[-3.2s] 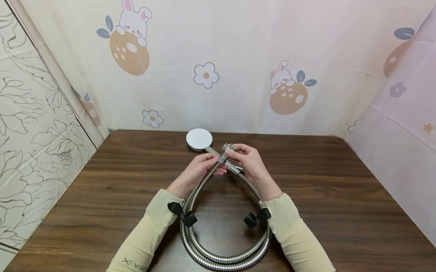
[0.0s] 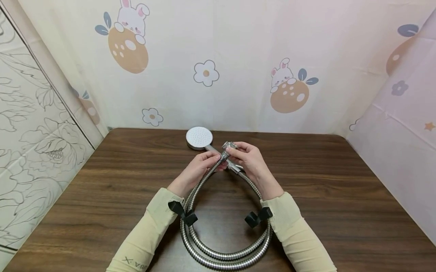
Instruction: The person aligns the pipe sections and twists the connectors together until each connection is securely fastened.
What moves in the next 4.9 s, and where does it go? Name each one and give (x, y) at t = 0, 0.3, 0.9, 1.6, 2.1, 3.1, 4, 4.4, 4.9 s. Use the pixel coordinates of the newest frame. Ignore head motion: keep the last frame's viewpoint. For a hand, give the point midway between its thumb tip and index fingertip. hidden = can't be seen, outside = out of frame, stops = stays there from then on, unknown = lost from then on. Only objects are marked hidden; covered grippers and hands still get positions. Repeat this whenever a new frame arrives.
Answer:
chrome angle valve fitting: (228, 147) (228, 147) (227, 146) (227, 147) (226, 148) (224, 151) (211, 151) (208, 152) (206, 155)
left hand: (229, 158) (231, 162) (231, 161) (230, 161) (229, 162) (226, 165) (214, 165) (211, 166) (209, 168)
right hand: (234, 147) (234, 148) (234, 148) (236, 146) (235, 147) (234, 149) (221, 148) (217, 149) (216, 149)

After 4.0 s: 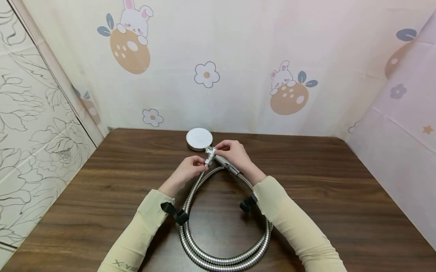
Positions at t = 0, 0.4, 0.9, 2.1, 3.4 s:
chrome angle valve fitting: (211, 153) (207, 154) (205, 157) (200, 162) (201, 162)
left hand: (213, 167) (210, 168) (208, 169) (205, 173) (200, 164)
right hand: (220, 151) (217, 151) (215, 151) (211, 159) (225, 149)

